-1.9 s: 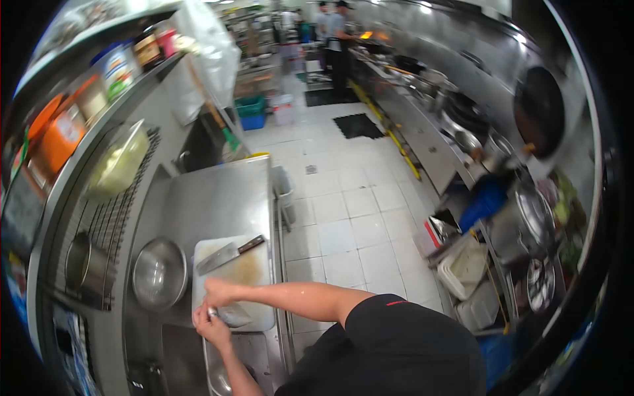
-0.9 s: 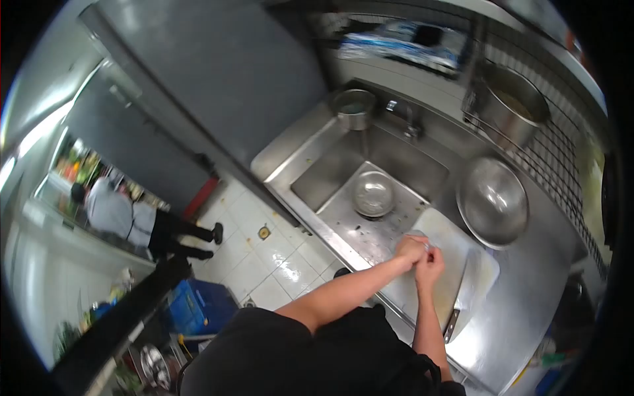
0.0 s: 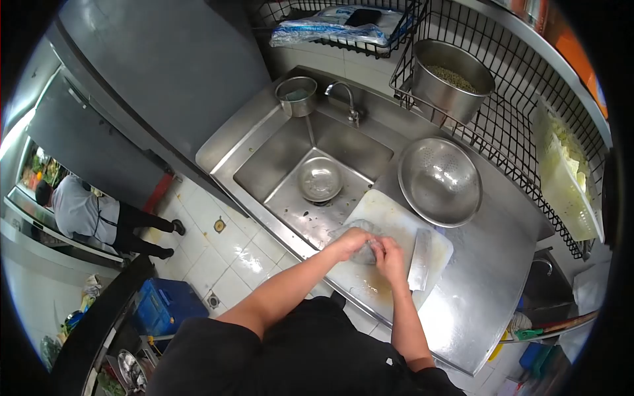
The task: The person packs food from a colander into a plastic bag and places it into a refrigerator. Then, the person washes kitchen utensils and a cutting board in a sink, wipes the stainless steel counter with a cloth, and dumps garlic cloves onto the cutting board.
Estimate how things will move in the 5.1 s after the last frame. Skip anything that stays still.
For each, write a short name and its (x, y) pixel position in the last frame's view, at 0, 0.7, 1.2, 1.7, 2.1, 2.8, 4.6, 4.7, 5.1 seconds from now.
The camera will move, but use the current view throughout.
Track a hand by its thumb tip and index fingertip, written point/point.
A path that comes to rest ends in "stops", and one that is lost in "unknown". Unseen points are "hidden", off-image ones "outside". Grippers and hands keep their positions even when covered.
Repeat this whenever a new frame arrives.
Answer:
clear plastic bag of food: (363, 244) (304, 225) (175, 222) (164, 202) (140, 210) (130, 176) hidden hidden hidden
gray refrigerator door: hidden (135, 113) (135, 113) (135, 113) (135, 113) (122, 92) (126, 126) (139, 122) hidden
left hand: (372, 235)/(375, 239) (305, 239)/(294, 205) (194, 225)/(191, 210) (168, 197)/(173, 202) (134, 211)/(141, 209) (126, 179)/(131, 176) (169, 132)/(171, 130) (169, 167)/(171, 164) (168, 173)/(171, 171)
right hand: (377, 241)/(378, 237) (306, 203)/(310, 208) (156, 217)/(157, 217) (140, 192)/(143, 190) (118, 160)/(121, 156) (127, 105)/(131, 103) (163, 227)/(165, 231) (162, 230)/(164, 236) (172, 261)/(173, 267)

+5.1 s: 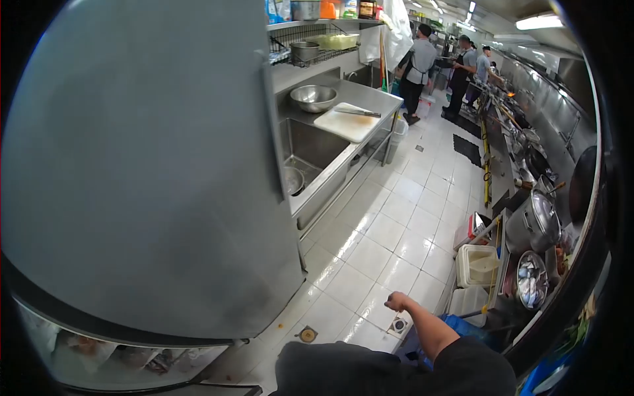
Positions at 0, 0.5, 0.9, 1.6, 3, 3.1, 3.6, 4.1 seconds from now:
large steel colander: (313, 97) (313, 97) (313, 97) (317, 89) (278, 132) (278, 129) (275, 149) (277, 141)
left hand: (241, 368)/(235, 366) (234, 341)/(237, 345) (318, 181)/(320, 183) (278, 154)/(280, 155) (264, 153)/(260, 146) (264, 143)/(264, 132) (255, 158)/(253, 157) (258, 146)/(256, 145)
right hand: (382, 301)/(388, 305) (324, 186)/(325, 186) (357, 145)/(359, 146) (329, 100)/(329, 99) (286, 126)/(283, 120) (291, 131)/(286, 124) (265, 134)/(265, 139) (272, 153)/(275, 153)

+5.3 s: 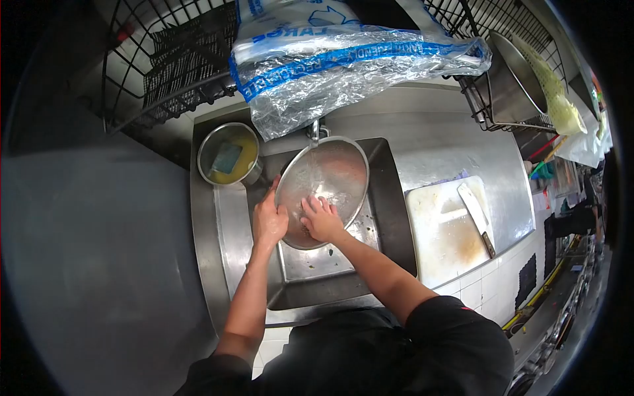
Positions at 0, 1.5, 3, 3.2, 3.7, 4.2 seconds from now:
large steel colander: (323, 191) (405, 176) (450, 138) stops
small steel colander: (315, 219) (315, 219) (316, 191) (309, 212) (302, 197) (318, 189)
left hand: (278, 204)/(277, 176) (297, 223)/(291, 220) (299, 211)/(300, 207) (314, 182)/(316, 175) (287, 203)/(283, 195) (300, 216)/(291, 209)
right hand: (305, 217)/(306, 201) (439, 214)/(448, 192) (357, 219)/(362, 204) (349, 206)/(345, 193) (297, 135)/(290, 144) (349, 200)/(348, 183)

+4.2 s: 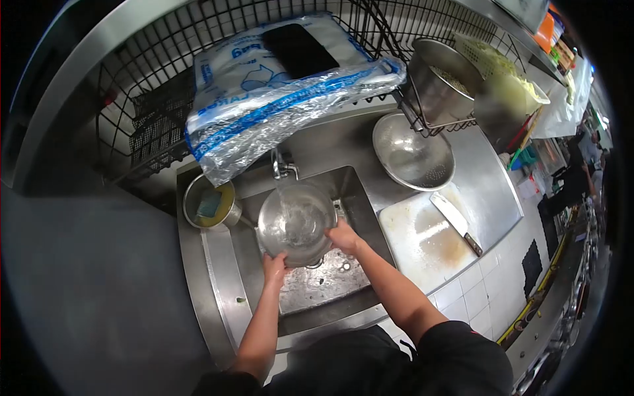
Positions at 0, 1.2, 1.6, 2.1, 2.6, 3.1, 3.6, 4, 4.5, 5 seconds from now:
large steel colander: (413, 151) (413, 151) (413, 151) (413, 151) (413, 151) (413, 151) (438, 150) (510, 286) (456, 271) (413, 236)
small steel colander: (296, 223) (308, 217) (308, 216) (309, 210) (350, 243) (327, 299) (440, 277) (496, 273) (427, 258) hidden
left hand: (281, 249)/(273, 244) (301, 236)/(301, 219) (295, 244)/(299, 228) (292, 235)/(295, 225) (306, 174)/(305, 177) (343, 168)/(336, 175) (425, 177)/(419, 167) (497, 278)/(497, 271) (439, 285)/(438, 283) (409, 234)/(406, 231)
right hand: (321, 228)/(320, 213) (328, 223)/(330, 201) (331, 222)/(332, 198) (333, 220)/(336, 194) (386, 264)/(384, 240) (369, 317)/(358, 307) (491, 318)/(500, 306) (529, 327)/(532, 328) (435, 389)/(435, 389) (433, 391)/(432, 392)

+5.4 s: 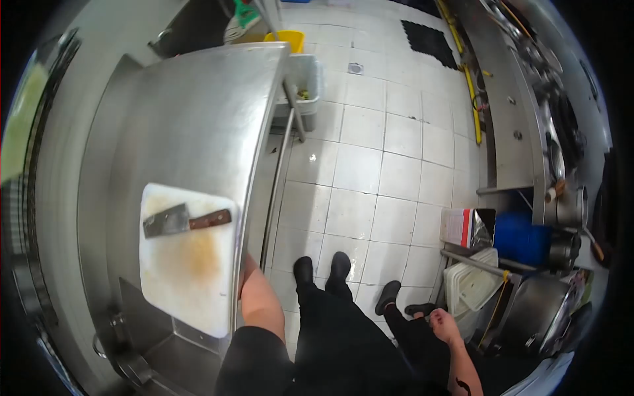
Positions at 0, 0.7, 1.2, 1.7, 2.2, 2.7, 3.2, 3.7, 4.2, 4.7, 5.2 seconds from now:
cleaver with wooden handle: (182, 221) (182, 221) (173, 210) (189, 136) (196, 132) stops
left hand: (235, 238)/(236, 232) (236, 262)/(207, 243) (156, 321)/(149, 329) (214, 215)/(190, 201) (161, 336)/(158, 344) (212, 287)/(204, 276) (159, 321)/(162, 323) (104, 324)/(106, 321) (133, 325)/(135, 323) (127, 345)/(127, 337) (119, 302)/(124, 303)
right hand: (433, 313)/(432, 312) (256, 233)/(248, 223) (202, 216)/(197, 203) (213, 143)/(203, 129) (192, 213)/(172, 193) (154, 326)/(139, 312) (190, 241)/(176, 211) (173, 344)/(168, 339) (167, 339)/(171, 336) (122, 339)/(124, 339) (177, 280)/(170, 255)

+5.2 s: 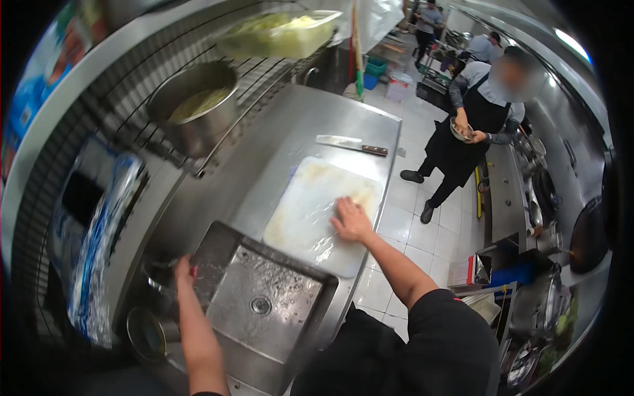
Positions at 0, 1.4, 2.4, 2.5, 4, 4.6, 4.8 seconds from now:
white cutting board: (323, 216) (323, 216) (327, 219) (322, 220) (281, 381) stops
purple cloth: hidden hidden (370, 234) (370, 234) (280, 294) (254, 303) (228, 312)
left hand: (185, 250)/(186, 254) (286, 347)/(277, 350) (309, 264)/(312, 255) (311, 264)/(310, 253) (334, 395)/(320, 390) (256, 379)/(252, 379) (172, 272)/(172, 269)
right hand: (329, 220)/(333, 200) (348, 199)/(346, 185) (369, 152)/(360, 171) (364, 163)/(354, 172) (273, 264)/(256, 254) (242, 287)/(229, 279) (229, 290)/(221, 285)

